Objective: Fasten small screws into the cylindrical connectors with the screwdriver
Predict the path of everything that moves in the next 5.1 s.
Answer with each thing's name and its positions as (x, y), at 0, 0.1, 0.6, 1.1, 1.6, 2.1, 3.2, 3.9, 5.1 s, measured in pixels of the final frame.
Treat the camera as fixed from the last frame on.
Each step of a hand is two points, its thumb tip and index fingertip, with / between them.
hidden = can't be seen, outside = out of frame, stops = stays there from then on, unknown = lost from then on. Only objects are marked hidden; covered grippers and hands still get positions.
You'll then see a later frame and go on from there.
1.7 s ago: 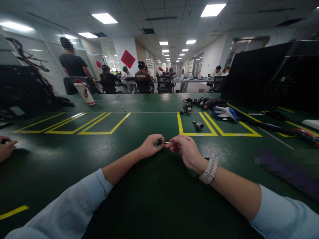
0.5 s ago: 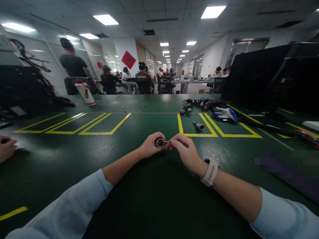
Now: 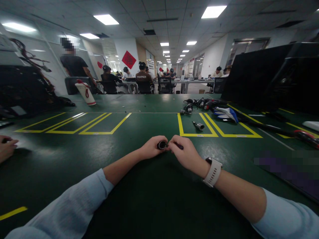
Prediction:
purple-handled screwdriver: (174, 145) (174, 143) (174, 141) (171, 143) (173, 141) (178, 134) (190, 121) (198, 126) (187, 167)
cylindrical metal connector: (161, 145) (162, 144) (160, 143) (159, 144) (158, 142) (159, 141) (186, 131) stops
cylindrical metal connector: (198, 126) (198, 126) (198, 126) (198, 126) (198, 126) (198, 126) (198, 126) (198, 125) (172, 165)
left hand: (168, 150)/(167, 147) (168, 149)/(167, 147) (167, 148)/(165, 146) (167, 148)/(165, 146) (166, 147)/(164, 143) (160, 141)/(164, 143) (171, 144)/(169, 129) (171, 145)/(171, 133) (174, 177)/(184, 175)
right hand: (170, 144)/(169, 150) (172, 142)/(171, 147) (173, 140)/(172, 145) (174, 140)/(172, 143) (174, 140)/(172, 143) (178, 135)/(175, 136) (188, 131)/(185, 129) (197, 128)/(196, 125) (182, 175)/(178, 165)

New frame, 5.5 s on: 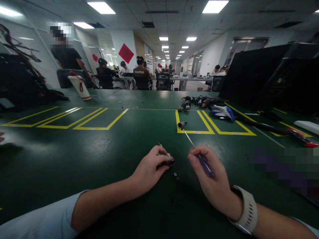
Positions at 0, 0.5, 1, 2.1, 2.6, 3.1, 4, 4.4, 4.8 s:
purple-handled screwdriver: (200, 157) (169, 184) (195, 157) (197, 165) (191, 184) (187, 189) (187, 188) (188, 189) (187, 186)
cylindrical metal connector: (167, 158) (166, 155) (169, 156) (169, 159) (166, 163) stops
left hand: (166, 167)/(175, 161) (164, 159)/(169, 151) (167, 161)/(170, 152) (171, 163)/(171, 150) (171, 164)/(170, 155) stops
right hand: (189, 162)/(188, 157) (177, 198)/(167, 201) (188, 151)/(189, 162) (188, 165)/(186, 170) (181, 183)/(177, 182) (178, 188)/(176, 189) (179, 187)/(174, 187) (180, 188)/(174, 186) (179, 185)/(173, 183)

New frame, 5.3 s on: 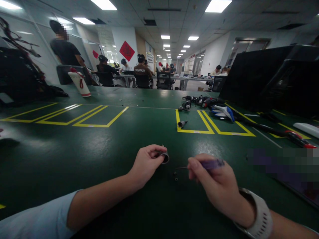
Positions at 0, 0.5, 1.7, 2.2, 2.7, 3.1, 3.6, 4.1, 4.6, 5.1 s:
purple-handled screwdriver: (201, 165) (192, 161) (189, 171) (187, 172) (192, 159) (190, 157) (195, 159) (191, 167) (188, 174) (191, 157)
cylindrical metal connector: (164, 157) (164, 152) (166, 153) (165, 154) (165, 152) (165, 150) (168, 153) (168, 154) (167, 156) (155, 138)
left hand: (167, 157)/(169, 150) (166, 154)/(166, 144) (170, 155)/(168, 147) (167, 156)/(167, 147) (167, 154)/(167, 145) (167, 154)/(166, 143) (169, 154)/(169, 146) (170, 155)/(171, 147) (168, 155)/(171, 150) (157, 138)/(157, 131)
right hand: (187, 163)/(187, 173) (182, 160)/(185, 172) (179, 173)/(175, 173) (181, 174)/(176, 175) (183, 157)/(184, 167) (185, 149)/(186, 160) (187, 159)/(183, 161) (182, 168)/(178, 168) (179, 175)/(174, 173) (184, 158)/(180, 157)

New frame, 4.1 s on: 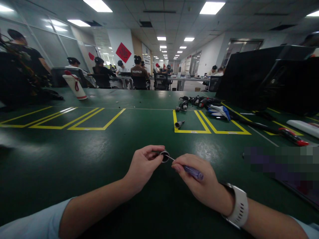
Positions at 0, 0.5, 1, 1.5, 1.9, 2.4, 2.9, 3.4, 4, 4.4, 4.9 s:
purple-handled screwdriver: (185, 168) (182, 175) (186, 158) (172, 132) (168, 135) (168, 137) (169, 139) (167, 137) (166, 137) (166, 138) (166, 139)
cylindrical metal connector: (164, 156) (162, 158) (151, 140) (152, 130) (152, 133) (154, 137) stops
left hand: (165, 157)/(166, 149) (163, 157)/(167, 152) (153, 140)/(153, 133) (157, 134)/(153, 128) (157, 136)/(154, 135) (155, 138)/(156, 138) stops
right hand: (177, 169)/(173, 170) (174, 177)/(169, 175) (179, 159)/(175, 159) (177, 126)/(172, 131) (166, 135)/(164, 135) (165, 135)/(163, 137) (165, 138)/(162, 140) (168, 135)/(165, 137) (167, 136)/(164, 137) (166, 136)/(164, 138) (164, 138)/(162, 140)

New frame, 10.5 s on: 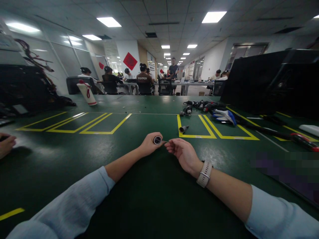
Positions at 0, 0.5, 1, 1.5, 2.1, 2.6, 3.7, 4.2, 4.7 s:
purple-handled screwdriver: (169, 142) (169, 142) (170, 142) (171, 143) (171, 144) (171, 144) (187, 139) (186, 138) (186, 135)
cylindrical metal connector: (157, 140) (157, 140) (156, 139) (160, 144) (160, 145) (159, 142) (164, 148) (169, 146) (167, 145)
left hand: (165, 142)/(161, 143) (165, 143)/(161, 142) (164, 141)/(160, 142) (164, 145)/(163, 146) (164, 145)/(162, 146) (164, 145)/(162, 145) (179, 164)/(177, 164) (180, 168)/(176, 168) (183, 178)/(177, 164)
right hand: (172, 140)/(170, 141) (170, 141)/(168, 142) (171, 140)/(168, 143) (170, 141)/(168, 146) (172, 141)/(170, 144) (174, 140)/(171, 143) (189, 132)/(191, 137) (188, 132)/(190, 136) (189, 131)/(186, 133)

